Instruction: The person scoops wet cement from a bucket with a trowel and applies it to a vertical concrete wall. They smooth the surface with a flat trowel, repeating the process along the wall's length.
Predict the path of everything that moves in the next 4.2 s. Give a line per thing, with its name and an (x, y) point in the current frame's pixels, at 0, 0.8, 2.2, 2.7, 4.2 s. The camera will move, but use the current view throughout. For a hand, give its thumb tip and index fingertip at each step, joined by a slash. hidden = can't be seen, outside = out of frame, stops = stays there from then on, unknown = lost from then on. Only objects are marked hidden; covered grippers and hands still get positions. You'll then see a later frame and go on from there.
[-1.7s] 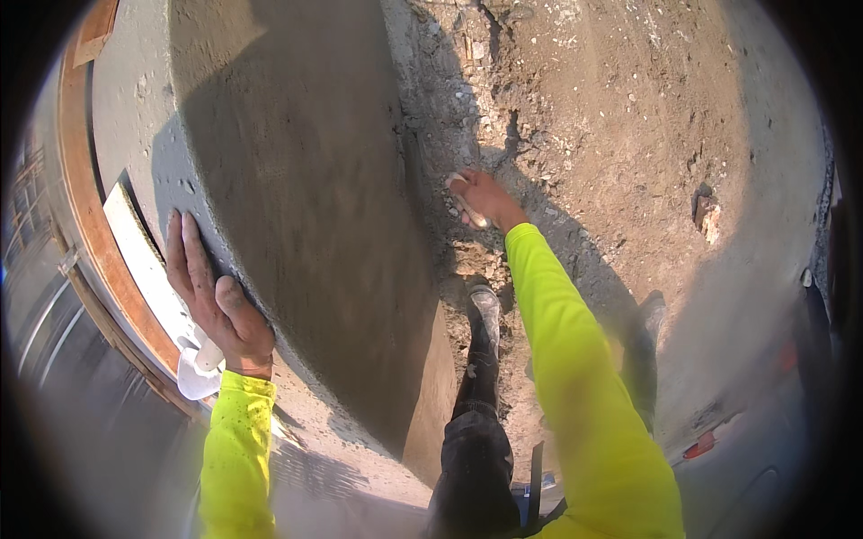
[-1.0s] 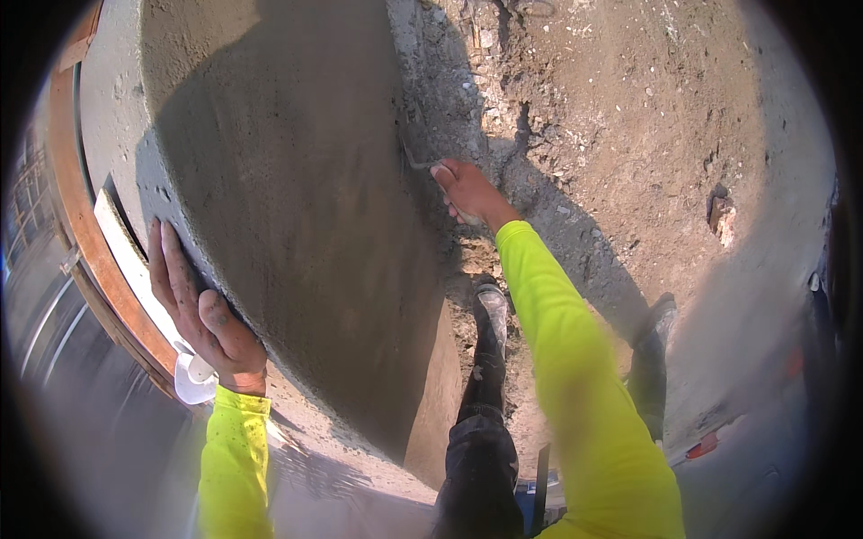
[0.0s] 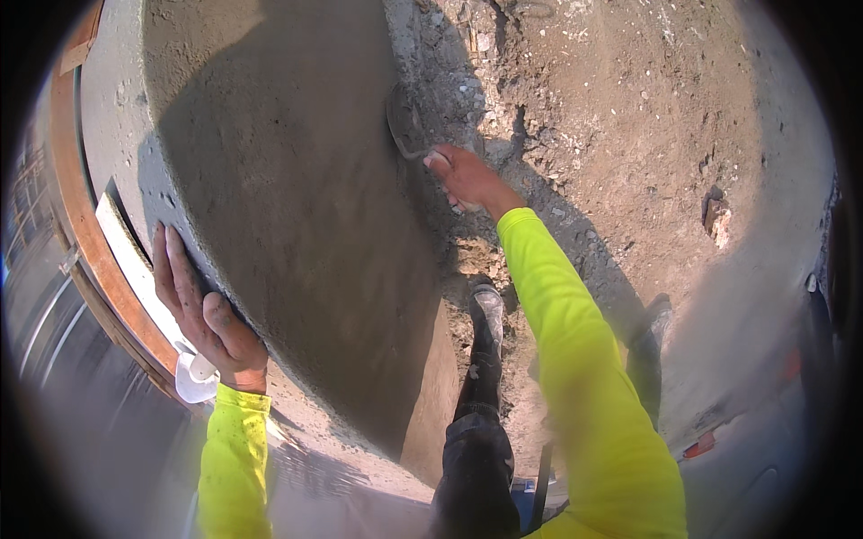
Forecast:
rounded mason's trowel with wooden handle: (413, 148) (428, 204) (452, 276) (441, 282) (643, 281)
left hand: (203, 307)/(169, 228) (216, 313)/(183, 237) (232, 325)/(192, 244) (252, 333)/(212, 254) (331, 489)/(315, 482)
right hand: (431, 158)/(434, 153) (441, 211)/(443, 209) (475, 293)/(479, 282) (464, 312)/(468, 303) (611, 520)/(630, 506)

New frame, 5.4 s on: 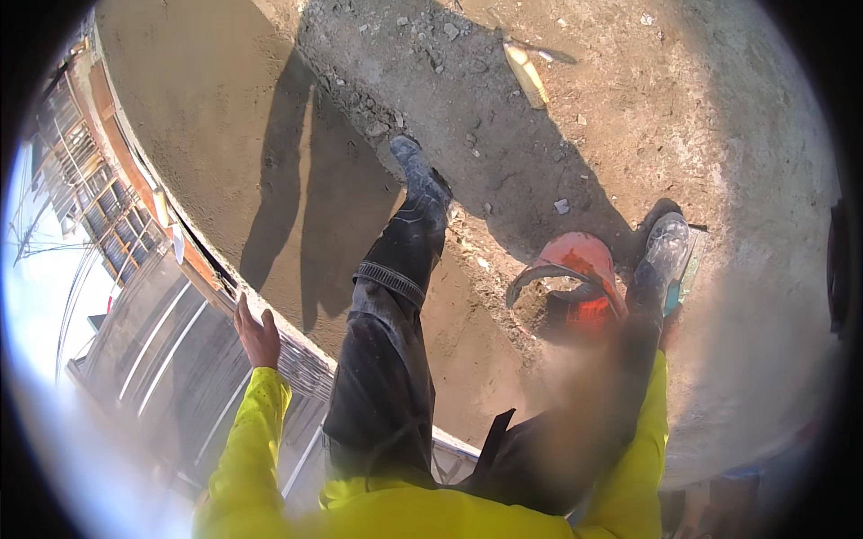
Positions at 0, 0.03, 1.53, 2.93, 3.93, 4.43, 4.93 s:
flat rectangular trowel with teal handle: (685, 274) (685, 274) (235, 95) (268, 161) (241, 79) (308, 18) (578, 18)
left hand: (264, 318)/(241, 298) (256, 318)/(233, 299) (120, 119)/(118, 111) (123, 122)/(123, 113) (112, 116)/(114, 109) (104, 130)/(99, 122) (363, 198)/(360, 152)
right hand: (672, 307)/(674, 306) (669, 310)/(671, 308) (236, 96)/(251, 95) (271, 152)/(285, 156) (236, 75)/(251, 75) (278, 71)/(305, 74) (467, 40)/(490, 12)

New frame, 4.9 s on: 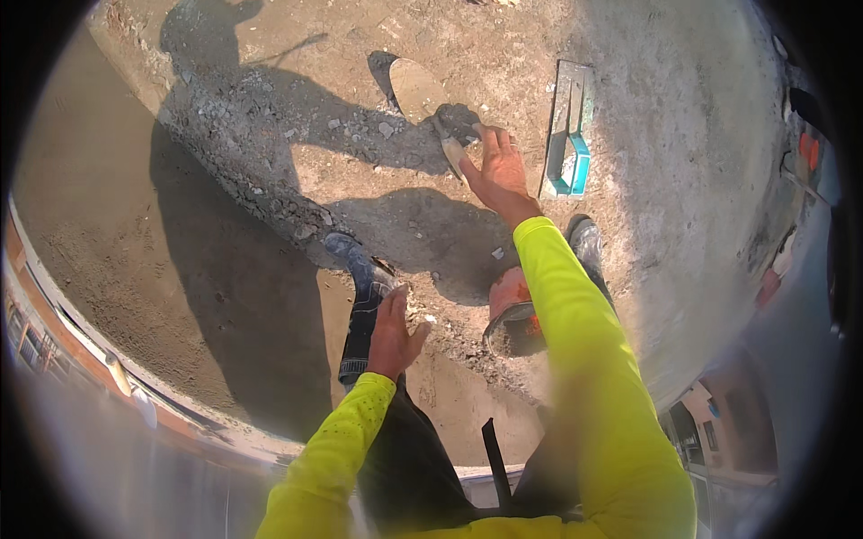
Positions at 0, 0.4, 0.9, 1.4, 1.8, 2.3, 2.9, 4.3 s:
rounded mason's trowel with wooden handle: (434, 116) (525, 113) (693, 139) hidden hidden hidden hidden hidden
flat rectangular trowel with teal handle: (568, 132) (555, 107) (619, 175) hidden hidden hidden hidden hidden
red cement-stained bucket: (519, 318) (512, 301) (337, 388) hidden hidden hidden hidden hidden
left hand: (419, 322)/(400, 283) (500, 328)/(492, 307) (265, 511)/(260, 494) unknown
right hand: (468, 154)/(485, 123) (526, 168)/(538, 148) (637, 264)/(680, 225) unknown

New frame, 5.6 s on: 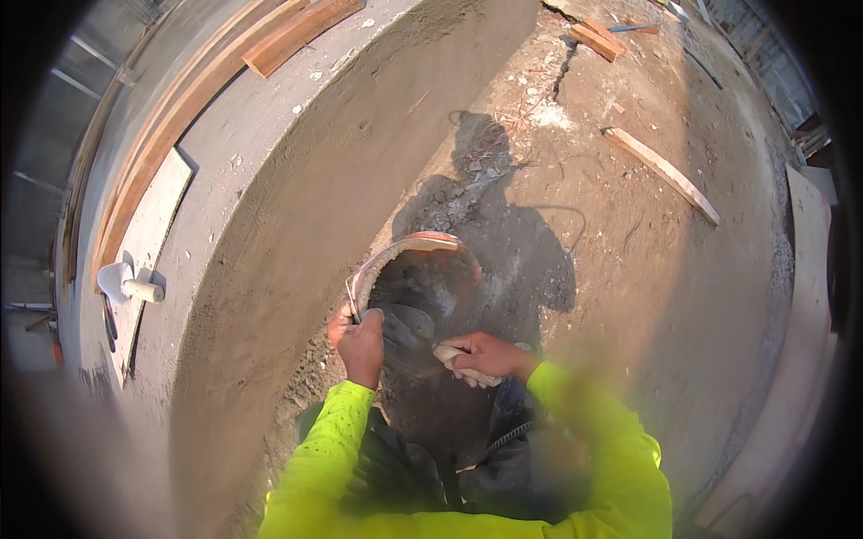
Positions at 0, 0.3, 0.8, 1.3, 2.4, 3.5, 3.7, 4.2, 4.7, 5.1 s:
rounded mason's trowel with wooden handle: (423, 342) (441, 300) (631, 154) (410, 331) (377, 226) (533, 267) (554, 245) (571, 244) (436, 139) (484, 332)
red cement-stained bucket: (417, 299) (383, 306) (349, 334) (390, 317) (344, 328) (388, 316) (378, 320) (420, 333) (416, 333) (476, 297)
left hand: (373, 313)/(368, 313) (326, 337)/(321, 333) (285, 374)/(280, 369) (338, 339)/(334, 337) (298, 351)/(295, 349) (348, 333)/(343, 329) (338, 337)/(333, 331) (370, 343)/(369, 330) (383, 339)/(380, 329) (447, 300)/(446, 288)
right hand: (451, 365)/(438, 354) (479, 364)/(457, 347) (533, 187)/(573, 165) (439, 376)/(435, 363) (405, 316)/(400, 267) (556, 306)/(544, 284) (570, 289)/(561, 269) (594, 287)/(581, 267) (486, 198)/(497, 166) (558, 345)/(556, 318)

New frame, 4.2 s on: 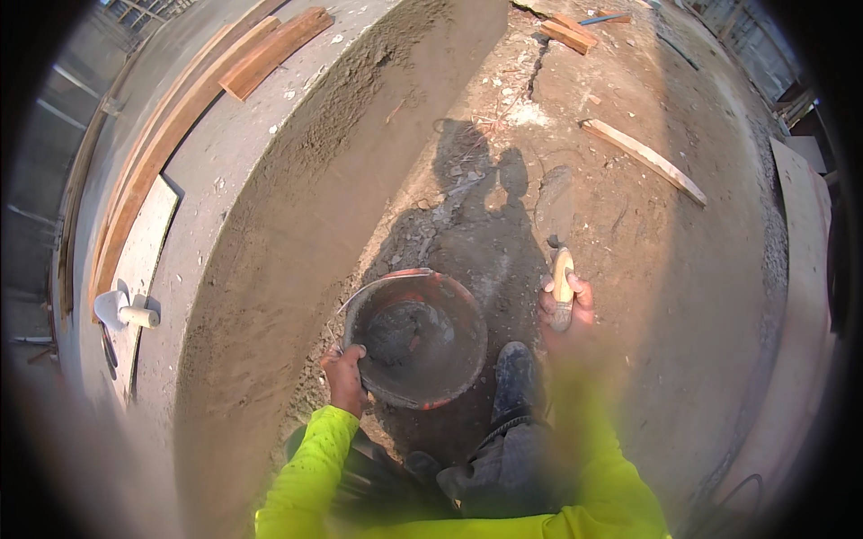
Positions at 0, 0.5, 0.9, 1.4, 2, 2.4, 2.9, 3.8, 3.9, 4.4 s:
rounded mason's trowel with wooden handle: (557, 237) (415, 145) (481, 331) (562, 273) stops
flat rectangular trowel with teal handle: (614, 339) (614, 339) (614, 339) (495, 186) (382, 84) (269, 122) (296, 147) (295, 144) (316, 80) (378, 69)
red cement-stained bucket: (414, 338) (412, 338) (469, 298) (549, 265) (554, 259) stops
left hand: (361, 350)/(359, 337) (374, 345)/(371, 336) (432, 302)/(430, 290) (518, 273)/(516, 269) (257, 101)/(252, 83) (259, 80)/(259, 51) (275, 72)/(271, 61) outside outside outside
right hand: (576, 274)/(561, 257) (459, 198)/(468, 166) (546, 336)/(543, 310) (576, 411)/(595, 403) (393, 126)/(408, 140) (268, 115)/(284, 124) (294, 138)/(304, 154) (316, 114)/(323, 136) (329, 77)/(337, 98) (377, 72)/(376, 94)

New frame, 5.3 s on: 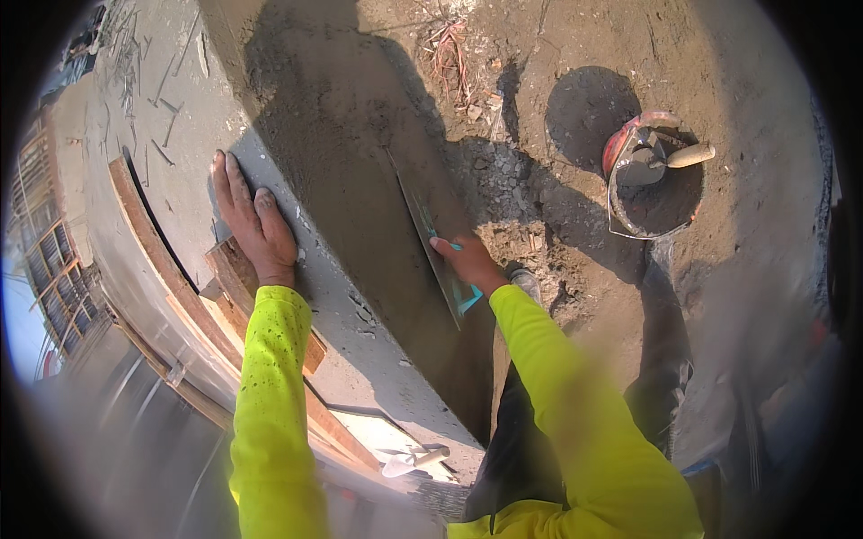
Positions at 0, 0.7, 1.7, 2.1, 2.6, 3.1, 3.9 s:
flat rectangular trowel with teal handle: (431, 243) (353, 208) (406, 159) (348, 216) (254, 164) (285, 59) (358, 65)
left hand: (257, 188)/(227, 153) (244, 183)/(217, 147) (247, 167)/(221, 135) (225, 156)/(201, 128) (219, 202)/(195, 170) (205, 157)/(184, 129) (233, 140)/(216, 118)
right hand: (429, 251)/(446, 263) (364, 210)/(393, 220) (399, 145)/(419, 161) (364, 221)/(390, 220) (270, 179)/(311, 176) (278, 47)/(314, 62) (353, 52)/(371, 59)

